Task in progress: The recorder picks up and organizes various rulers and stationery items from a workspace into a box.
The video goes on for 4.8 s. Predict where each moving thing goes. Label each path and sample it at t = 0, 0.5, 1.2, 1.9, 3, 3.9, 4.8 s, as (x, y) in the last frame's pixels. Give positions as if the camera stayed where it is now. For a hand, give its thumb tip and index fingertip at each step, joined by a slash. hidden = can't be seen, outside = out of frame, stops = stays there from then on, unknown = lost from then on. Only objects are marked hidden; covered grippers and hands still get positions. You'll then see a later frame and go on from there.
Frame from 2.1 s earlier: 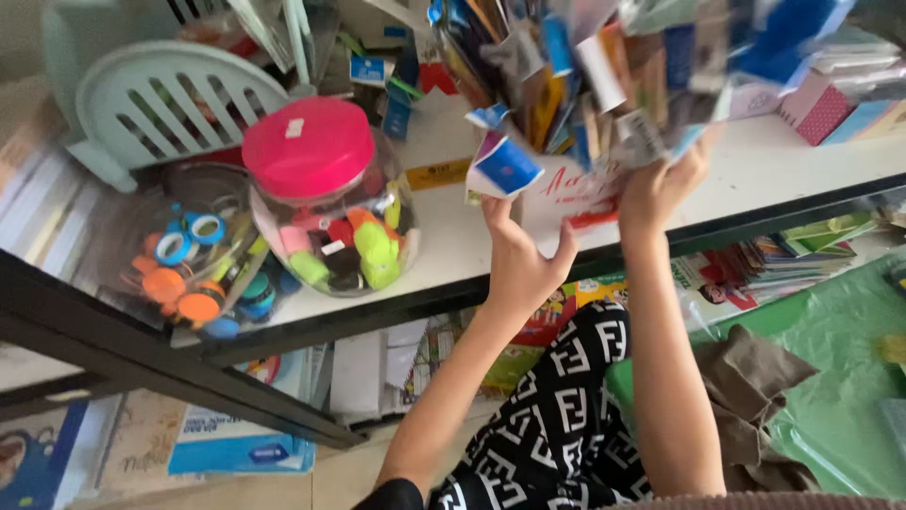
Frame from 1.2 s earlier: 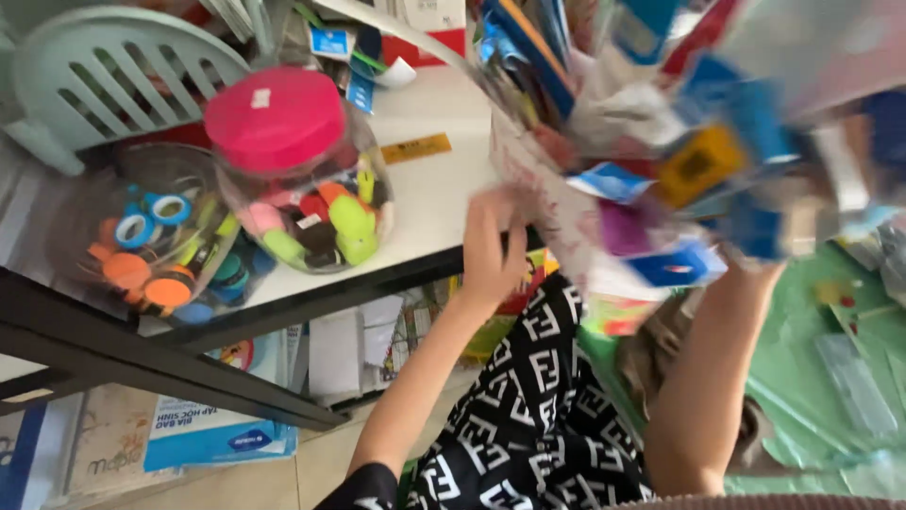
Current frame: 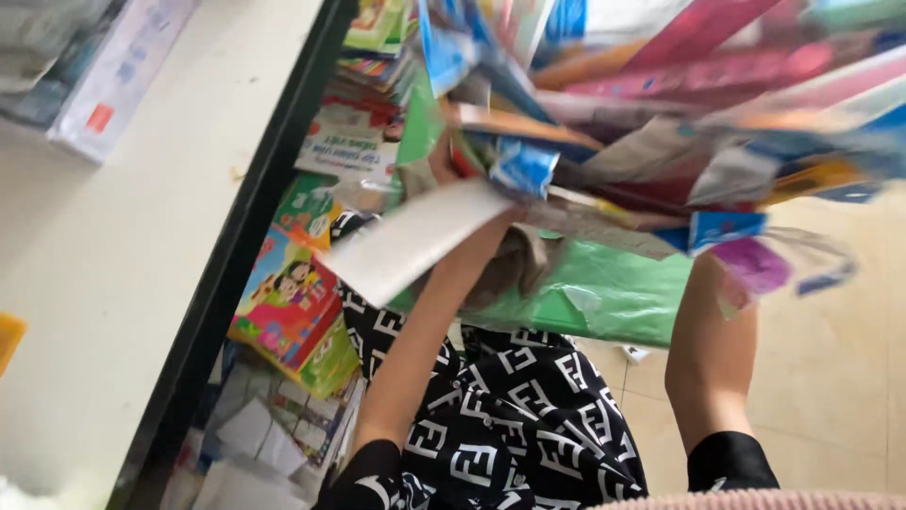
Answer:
white cardboard box full of rulers: (623, 156) (615, 197) (603, 200) (560, 178) (532, 183) (557, 136) (577, 141)
brown cloth: (503, 262) (503, 262) (503, 262) (503, 262) (503, 262) (503, 262) (405, 180)
left hand: (536, 192)/(486, 136) (540, 233)/(515, 203) (571, 256)/(535, 221) (477, 158)/(465, 123) (497, 250)/(483, 218) (481, 194)/(471, 176) (454, 210)/(445, 206)
right hand: (736, 235)/(738, 209) (704, 243)/(714, 226) (636, 273)/(678, 270) (543, 290)/(542, 279) (553, 277)/(563, 268) (521, 212)/(532, 203) (498, 195)/(514, 183)

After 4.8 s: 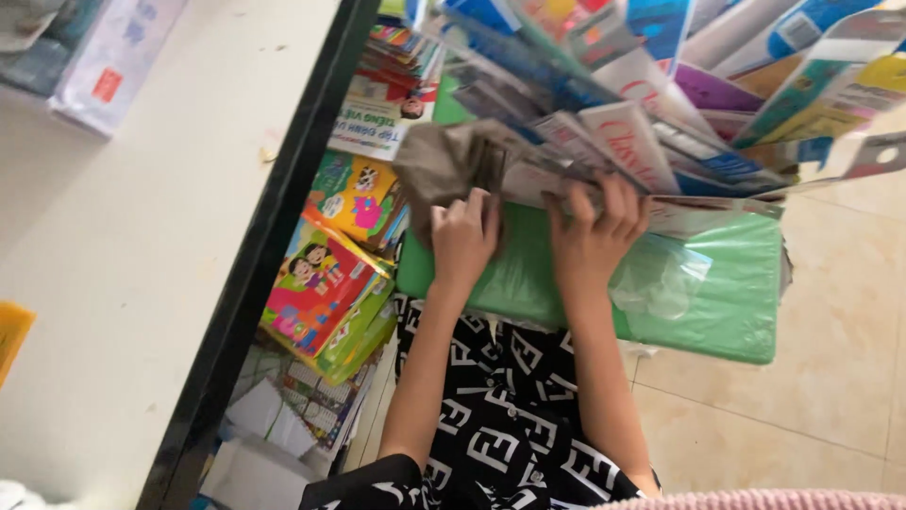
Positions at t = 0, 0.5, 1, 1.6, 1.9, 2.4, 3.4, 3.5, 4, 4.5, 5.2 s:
white cardboard box full of rulers: (644, 142) (637, 143) (637, 143) (637, 143) (637, 143) (637, 143) (637, 143) (637, 143) (638, 134) (640, 113) (633, 112)
brown cloth: (446, 170) (526, 314) (586, 294) (554, 309) (544, 274) (480, 249) (471, 244) (472, 247) (405, 247) (374, 287) (249, 400)
left hand: (493, 204)/(483, 199) (523, 270)/(526, 283) (569, 276)/(577, 276) (525, 268)/(502, 234) (523, 244)/(518, 215) (464, 234)/(457, 203) (451, 219)/(455, 189) (447, 219)/(452, 190) (413, 223)/(433, 198) (379, 210)/(406, 183) (363, 221)/(390, 186)
right hand: (549, 195)/(576, 187) (553, 237)/(561, 221) (558, 266)/(555, 254) (586, 289)/(634, 256) (564, 265)/(577, 228) (544, 230)/(583, 195) (529, 274)/(540, 214) (555, 273)/(560, 219) (549, 217)/(602, 195) (547, 191)/(605, 174) (534, 172)/(592, 149)

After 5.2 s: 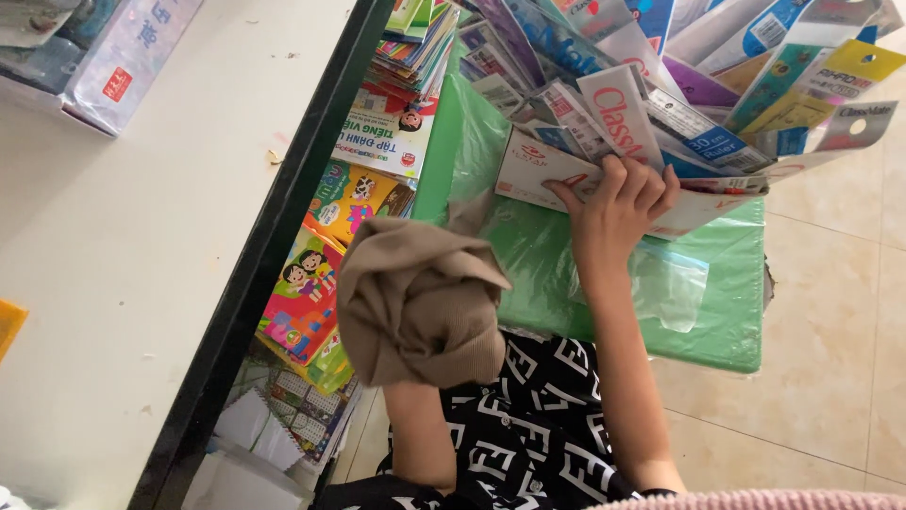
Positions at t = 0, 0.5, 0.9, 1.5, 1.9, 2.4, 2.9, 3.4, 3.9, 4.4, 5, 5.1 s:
white cardboard box full of rulers: (644, 127) (653, 130) (663, 139) (658, 203) (682, 238) (697, 243) (678, 220) (635, 207) (623, 153) stops
brown cloth: (422, 305) (466, 315) (539, 273) (566, 321) (563, 364) (610, 425) (633, 267) (589, 243) (540, 232) (548, 237) stops
long clear ruler with blue ClassMate lettering: (665, 111) (665, 111) hidden hidden hidden hidden hidden hidden (573, 138) (474, 173) (473, 211) (472, 214)
left hand: (391, 222)/(417, 190) (443, 271)/(464, 225) (473, 276)/(469, 226) (514, 311)/(509, 256) (511, 343)/(511, 286) (578, 398)/(556, 349) (630, 257)/(640, 232) (544, 246)/(571, 233) (507, 243)/(517, 215) (548, 241)/(544, 200) (506, 230)/(506, 197) (506, 231)/(506, 198)
right hand: (550, 182)/(608, 159) (556, 186)/(615, 165) (603, 186)/(615, 172) (566, 223)/(597, 197) (570, 221)/(606, 192) (583, 216)/(635, 189) (614, 213)/(637, 194) (704, 235)/(694, 236) (657, 169)/(674, 154) (615, 227)/(624, 205) (642, 250)/(636, 234) (640, 251)/(634, 236)

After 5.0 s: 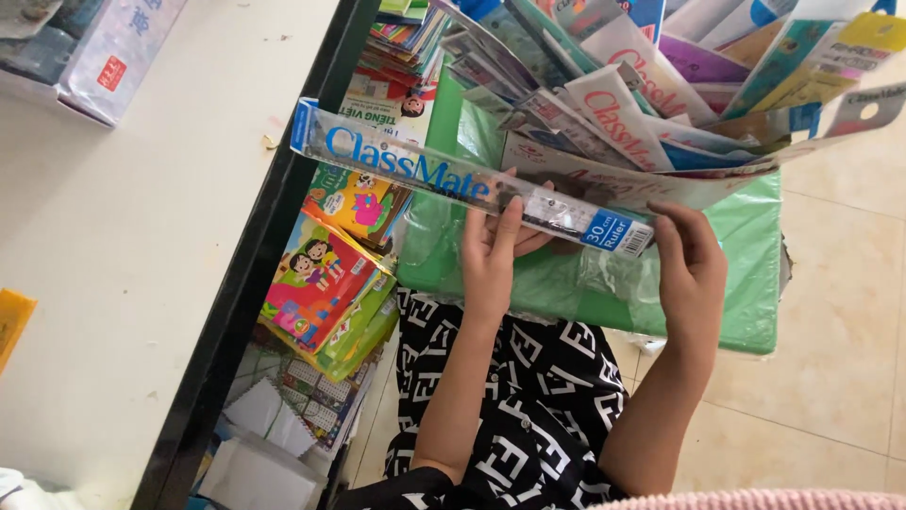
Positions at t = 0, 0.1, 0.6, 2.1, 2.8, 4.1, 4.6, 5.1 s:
long clear ruler with blue ClassMate lettering: (474, 180) (473, 184) (473, 186) (466, 146) (460, 172) (426, 197) (432, 182) (441, 180)
white ruler pack with red ClassMate lettering: (620, 125) (620, 125) (620, 125) (542, 216) (558, 194) (504, 223) stops
blue patterned ruler pack: hidden hidden hidden (546, 99) hidden (557, 126) (530, 110) (748, 105)
left hand: (512, 205)/(511, 171) (512, 206)/(511, 172) (506, 204)/(510, 179) (515, 227)/(515, 196) (512, 224)/(524, 199) (495, 213)/(522, 200) (498, 200)/(509, 175) (500, 203)/(513, 179)
right hand: (660, 222)/(654, 206) (658, 224)/(652, 209) (638, 229)/(646, 207) (562, 216)/(569, 195) (592, 212)/(596, 191) (576, 168)/(586, 144) (568, 140)/(583, 128) (851, 87)/(831, 76)

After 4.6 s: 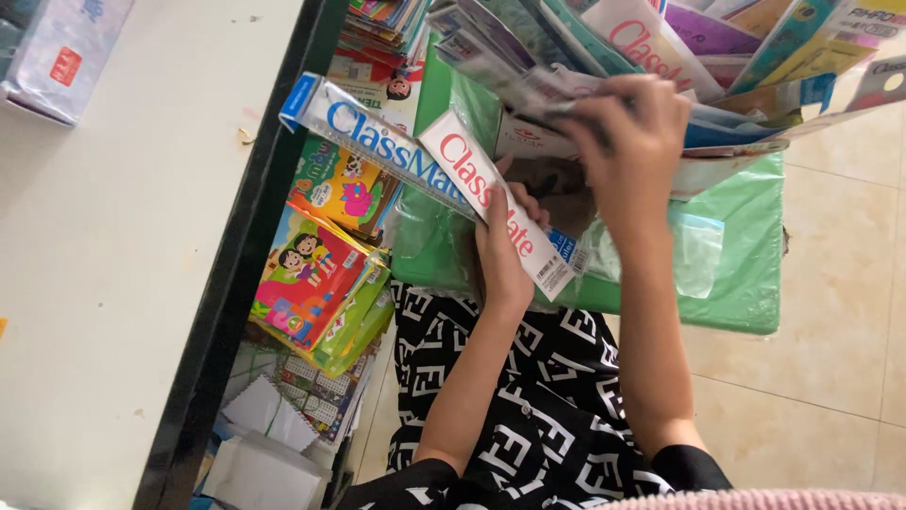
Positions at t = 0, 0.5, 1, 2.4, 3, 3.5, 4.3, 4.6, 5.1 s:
long clear ruler with blue ClassMate lettering: (425, 167) (434, 165) (436, 160) (370, 254) (366, 264) (426, 283) (420, 170) (525, 115) (377, 178)
white ruler pack with red ClassMate lettering: (498, 205) (501, 209) (503, 209) (420, 244) (444, 213) (447, 229) hidden hidden hidden
blue patterned ruler pack: (531, 88) (774, 80) (692, 174) (472, 234) (481, 240) (503, 251) (517, 208) (574, 172) (489, 215)
red ruler in clear sleeve: hidden hidden hidden hidden hidden hidden hidden (725, 167) (781, 216)
left hand: (496, 186)/(507, 158) (498, 189)/(512, 162) (506, 192)/(524, 171) (477, 211)/(466, 181) (481, 216)/(485, 195) (510, 228)/(510, 225) (539, 187)/(552, 192) (605, 185)/(600, 205) (514, 187)/(536, 218)
right hand: (572, 120)/(590, 108) (892, 59)/(868, 47) (756, 124)/(758, 119) (648, 205)/(601, 192) (677, 241)/(648, 198) (698, 246)/(651, 217) (732, 191)/(763, 178) (751, 168)/(774, 163) outside

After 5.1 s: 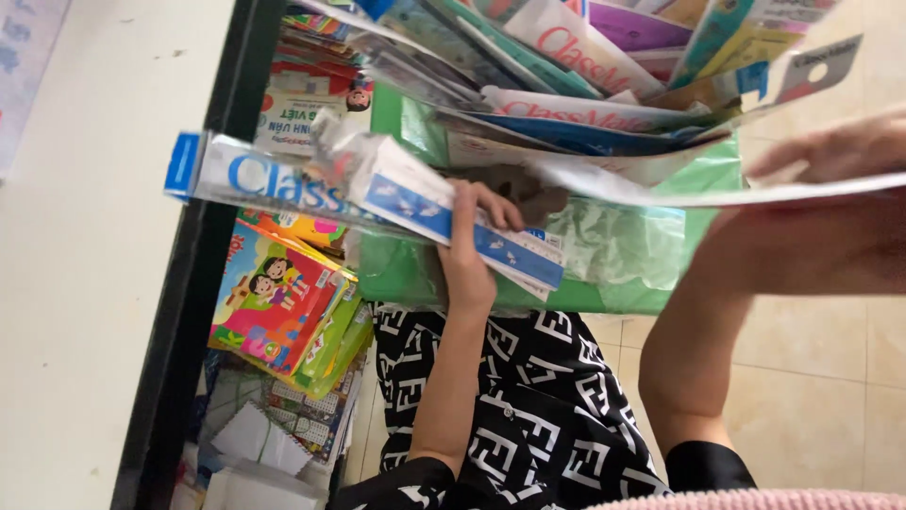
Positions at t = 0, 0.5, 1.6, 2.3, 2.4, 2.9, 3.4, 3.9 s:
white cardboard box full of rulers: (592, 99) (592, 99) (582, 77) stops
brown cloth: (507, 191) (507, 191) (514, 167) (488, 168) (483, 170) (582, 193) (735, 183) (705, 177)
long clear ruler with blue ClassMate lettering: (326, 195) (417, 138) (369, 153) (346, 158) (349, 157) (384, 153) (476, 161) (417, 178)
blue patterned ruler pack: (446, 220) (478, 199) (429, 164) (390, 181) (392, 180) (433, 181) (522, 196) (475, 210)
red ruler in clear sleeve: (722, 191) (515, 227) (469, 174) (426, 197) (428, 197) (467, 197) (557, 222) (517, 212)
clear zip bag with blue seal: (626, 244) (626, 244) (626, 244) (626, 244) (626, 244) (686, 264) (760, 318) (750, 283)
left hand: (467, 188)/(495, 216) (491, 216)/(540, 208) (465, 150)/(472, 143) (420, 174)/(437, 165) (425, 175)/(441, 166) (464, 174)/(481, 169) (533, 198)/(577, 209) (498, 200)/(509, 193)
right hand: (862, 101)/(838, 99) (492, 90)/(497, 79) (544, 161)/(568, 147) (494, 200)/(533, 138) (487, 224)/(518, 150) (627, 225)/(611, 176) (733, 237)/(774, 200) (601, 203)/(632, 177)

